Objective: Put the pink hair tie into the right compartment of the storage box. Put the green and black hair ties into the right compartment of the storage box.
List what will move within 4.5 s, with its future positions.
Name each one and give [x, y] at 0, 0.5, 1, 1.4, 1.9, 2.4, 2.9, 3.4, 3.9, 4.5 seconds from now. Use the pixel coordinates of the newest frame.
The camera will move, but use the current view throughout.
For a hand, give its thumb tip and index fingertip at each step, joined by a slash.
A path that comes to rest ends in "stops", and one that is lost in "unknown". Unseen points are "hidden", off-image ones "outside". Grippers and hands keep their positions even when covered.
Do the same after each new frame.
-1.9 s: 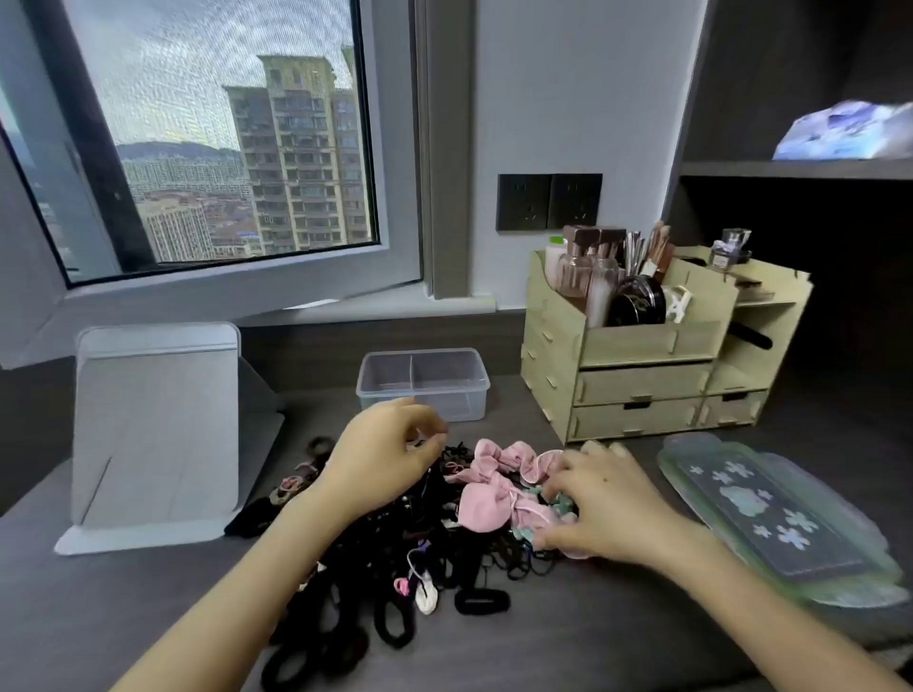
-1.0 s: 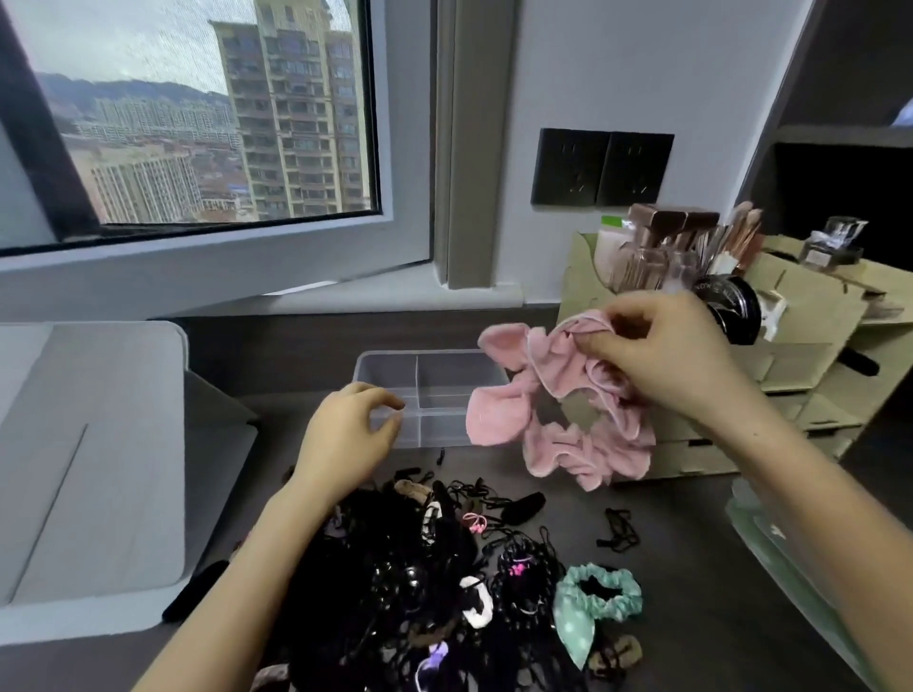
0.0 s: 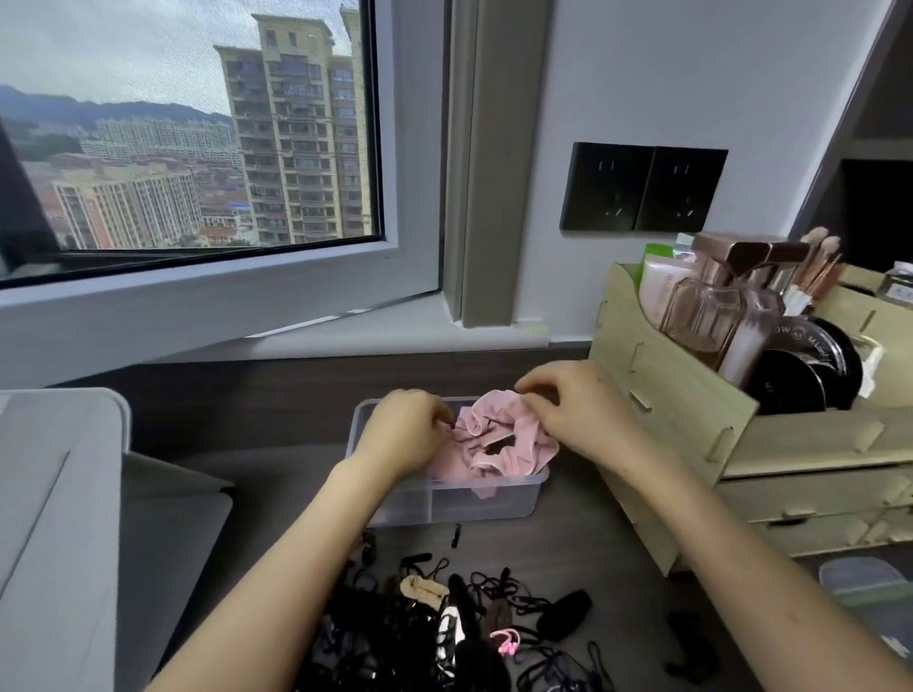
large pink fabric hair tie: [494, 439] [491, 465] [495, 464] [497, 478] stops
mint green scrunchie: outside outside outside outside [678, 671] [581, 528] [515, 399] [510, 388] [492, 413] [509, 456]
black spiral hair tie: hidden hidden hidden hidden hidden [467, 538] [487, 406] [485, 405] [482, 448] [486, 471]
left hand: [435, 411]/[455, 410] [486, 461]/[452, 442] [488, 451]/[453, 450] [531, 582]/[513, 573] [568, 670]/[546, 655] [462, 499]/[447, 511] [477, 389]/[468, 396] [432, 440]/[437, 426] [383, 437]/[410, 432] [375, 597]/[378, 592]
right hand: [524, 391]/[507, 384] [506, 459]/[492, 467] [515, 450]/[516, 449] outside [698, 679]/outside [576, 530]/[571, 550] [511, 395]/[502, 407] [500, 396]/[498, 410] [508, 412]/[494, 394] [478, 584]/[457, 539]

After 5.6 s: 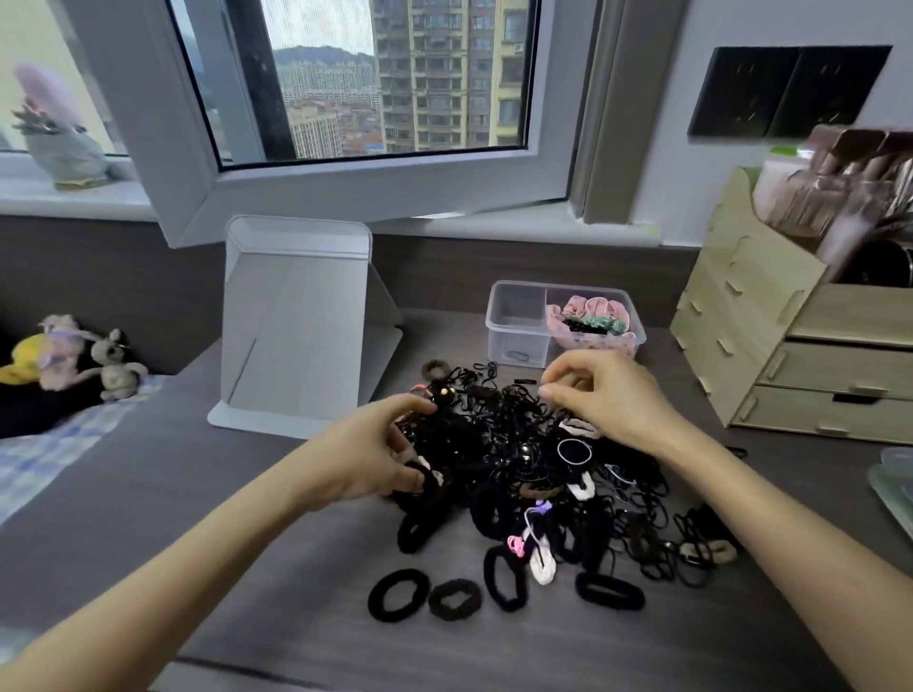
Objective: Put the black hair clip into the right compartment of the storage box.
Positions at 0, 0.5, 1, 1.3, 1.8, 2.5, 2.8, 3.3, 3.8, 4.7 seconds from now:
black fabric scrunchie: hidden [507, 471] [538, 355] [592, 314] [591, 313] [591, 313] [591, 313] [591, 313] [591, 313] hidden
pale pink hair tie: [579, 427] [579, 427] [579, 427] [579, 427] [580, 427] [613, 418] [640, 430] [595, 573] [618, 448] [603, 320]
beige hair tie: [422, 472] [415, 493] [415, 493] [415, 493] [415, 493] hidden hidden hidden [475, 431] [566, 299]
thick black hair tie: [609, 591] [609, 591] [609, 591] [609, 591] [609, 591] [609, 591] [609, 591] [579, 582] [616, 433] [598, 302]
large black hair tie: [422, 519] [422, 519] [422, 519] [422, 519] [422, 519] [456, 536] [448, 518] [462, 542] [496, 392] [575, 277]
left hand: [426, 476]/[446, 406] [486, 388]/[489, 366] [547, 325]/[539, 314] [569, 289]/[576, 288] [548, 398]/[541, 393] [457, 592]/[473, 491] [421, 528]/[435, 512] [453, 513]/[491, 517] [508, 395]/[521, 386] [561, 287]/[576, 268]
right hand: [534, 385]/[537, 387] [498, 467]/[479, 456] [533, 349]/[530, 360] [604, 303]/[599, 301] [569, 447]/[557, 413] [576, 438]/[633, 436] [582, 444]/[669, 443] [573, 572]/[558, 512] [577, 449]/[611, 468] [604, 263]/[598, 271]

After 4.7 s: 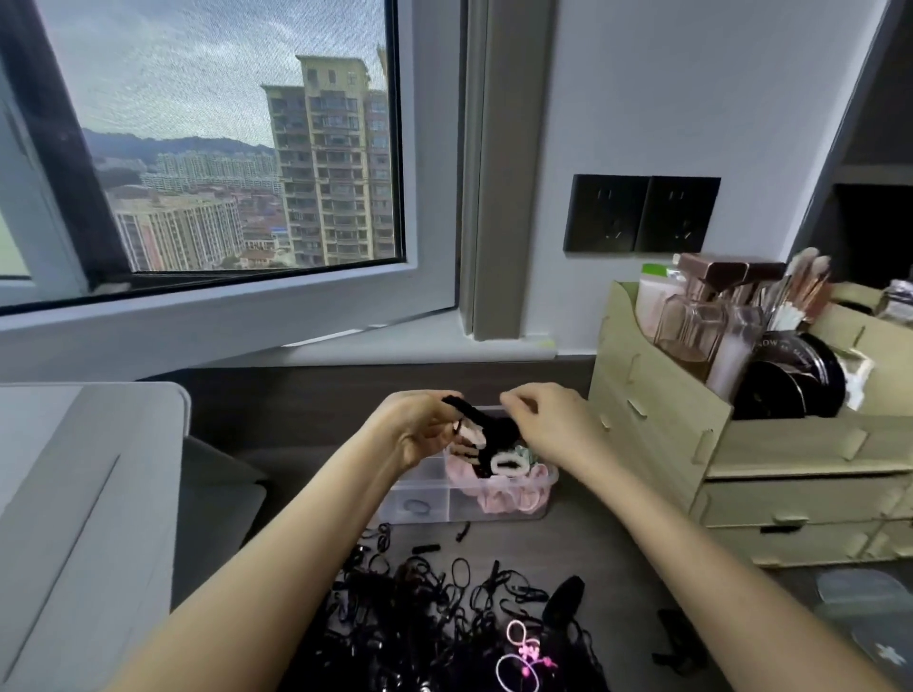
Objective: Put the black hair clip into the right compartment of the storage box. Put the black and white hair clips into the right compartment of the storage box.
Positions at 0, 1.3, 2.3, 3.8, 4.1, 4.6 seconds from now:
black oval hair tie: hidden hidden hidden [525, 642] [503, 453] [493, 436]
wide black hair tie: outside outside [631, 662] [634, 609] [541, 424] [506, 428]
left hand: [457, 422]/[470, 402] [377, 448]/[416, 440] outside [512, 549]/[508, 573] [492, 425]/[488, 438] [479, 435]/[480, 416]
right hand: [501, 392]/[496, 396] [479, 446]/[477, 455] outside/[627, 682] [624, 625]/[630, 630] [540, 431]/[547, 441] [510, 424]/[502, 415]

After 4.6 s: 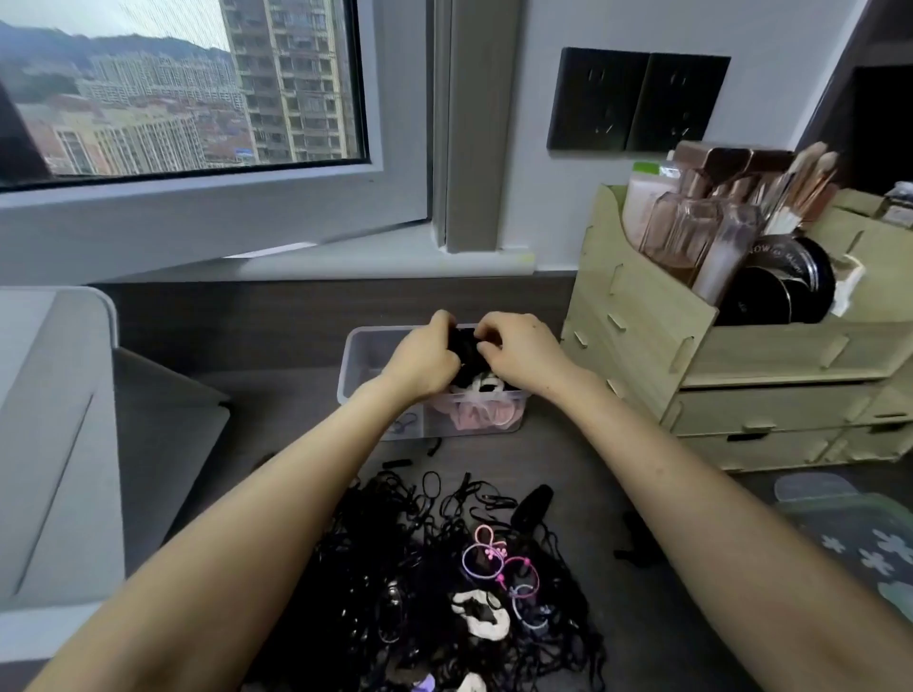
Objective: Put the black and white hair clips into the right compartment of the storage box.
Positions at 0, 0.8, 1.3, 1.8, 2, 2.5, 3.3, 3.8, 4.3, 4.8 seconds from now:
long cream hair tie: [471, 683] [471, 683] [483, 690] [465, 594] [459, 558] [443, 475] [459, 356] stops
small white hair tie: [481, 614] [481, 614] [481, 614] [481, 614] [474, 574] [457, 484] [436, 363] [436, 372] stops
long black hair ties: hidden [522, 506] [544, 550] [573, 500] [568, 477] [539, 414] [491, 363] hidden hidden hidden
black hair tie: [532, 508] hidden hidden hidden hidden hidden hidden [559, 526] [519, 527] [518, 500]
left hand: [452, 353]/[453, 335] [465, 560]/[450, 564] [514, 691]/[484, 673] [491, 602]/[485, 594] [510, 610]/[489, 597] [480, 453]/[448, 488] [452, 368]/[461, 368] [457, 520]/[455, 511] [393, 474]/[424, 466] [445, 502]/[441, 501]
right hand: [485, 342]/[476, 334] [549, 501]/[541, 496] [535, 545]/[563, 571] [559, 478]/[551, 500] [557, 457]/[549, 478] [531, 400]/[513, 405] [519, 549]/[498, 531] [535, 563]/[574, 543] [514, 523]/[471, 517] [478, 535]/[479, 531]

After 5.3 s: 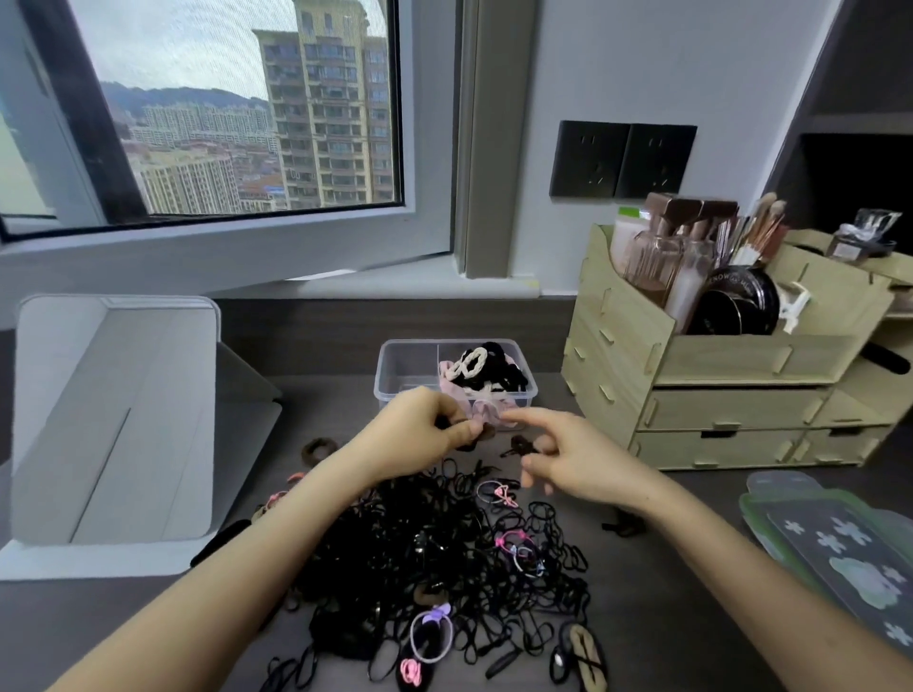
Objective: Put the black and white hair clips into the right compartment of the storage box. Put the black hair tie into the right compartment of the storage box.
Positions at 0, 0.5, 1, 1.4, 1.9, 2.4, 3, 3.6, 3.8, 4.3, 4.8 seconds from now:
black hair tie: [519, 447] [503, 364] [494, 341] [487, 323] hidden hidden hidden hidden hidden hidden hidden
tan hair tie with black elastic: [586, 658] [586, 658] [586, 658] [586, 658] [586, 658] [586, 658] [586, 658] [538, 584] [525, 544] hidden hidden
left hand: [481, 421]/[464, 442] [472, 353]/[466, 364] [510, 334]/[508, 346] [472, 308]/[473, 320] [458, 329]/[461, 328] [473, 368]/[494, 375] [398, 464]/[412, 464] outside/[302, 666] [317, 653]/[343, 655] [390, 683]/[370, 680] outside/[428, 675]
right hand: [518, 454]/[489, 416] [484, 350]/[501, 366] [488, 356]/[498, 369] [501, 323]/[495, 328] [487, 341]/[486, 337] [500, 373]/[496, 363] [608, 523]/[584, 497] [533, 601]/[512, 558] [522, 545]/[497, 530] [482, 513]/[530, 506] [429, 650]/[412, 618]

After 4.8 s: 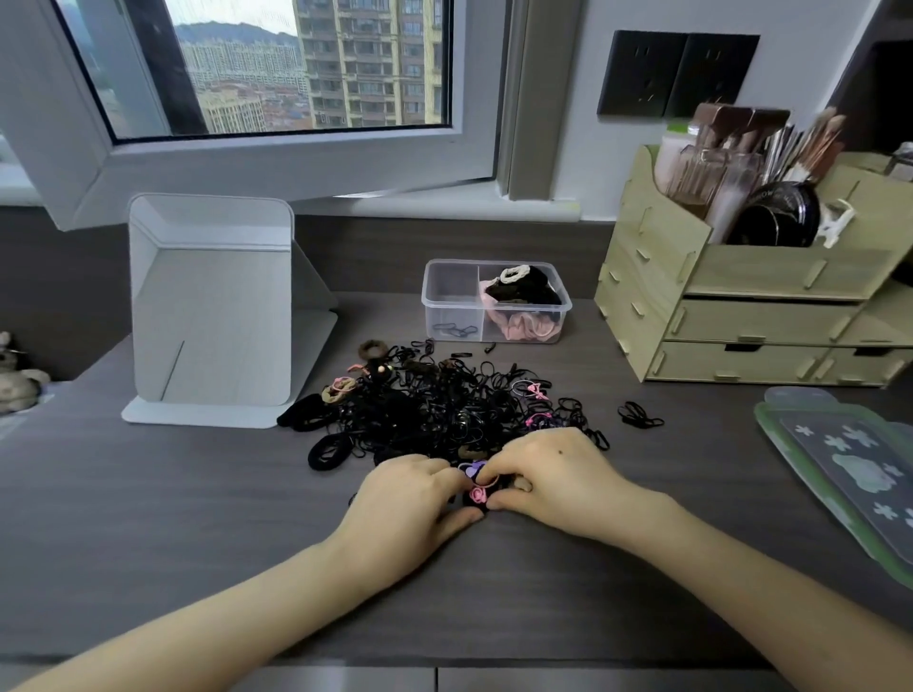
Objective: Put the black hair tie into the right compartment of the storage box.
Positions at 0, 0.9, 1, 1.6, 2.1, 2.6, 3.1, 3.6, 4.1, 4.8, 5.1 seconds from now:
tan hair tie with black elastic: hidden hidden hidden hidden [557, 330] [550, 306] [551, 299] hidden hidden hidden hidden
black ring hair tie: hidden [460, 367] [456, 357] [459, 315] [466, 289] [525, 264] hidden hidden hidden hidden hidden
dark fuzzy hair tie: hidden hidden hidden [431, 304] [440, 280] hidden hidden hidden hidden hidden hidden
purple bow hair tie: [476, 475] [525, 429] stops
left hand: [489, 515]/[470, 509] [475, 376]/[474, 375] [476, 365]/[463, 373] [473, 301]/[454, 327] [480, 276]/[468, 302] [530, 263]/[514, 263] [537, 240]/[544, 264] [490, 263]/[493, 257] [491, 283]/[493, 277] [353, 420]/[330, 414] [324, 422]/[336, 420]
right hand: [472, 485]/[458, 466] [513, 372]/[516, 383] [497, 384]/[510, 392] [490, 385]/[481, 378] [528, 306]/[541, 313] [536, 278]/[544, 265] [558, 270]/[551, 261] [496, 306]/[492, 284] [508, 287]/[506, 260] [414, 375]/[410, 362] [442, 367]/[419, 364]

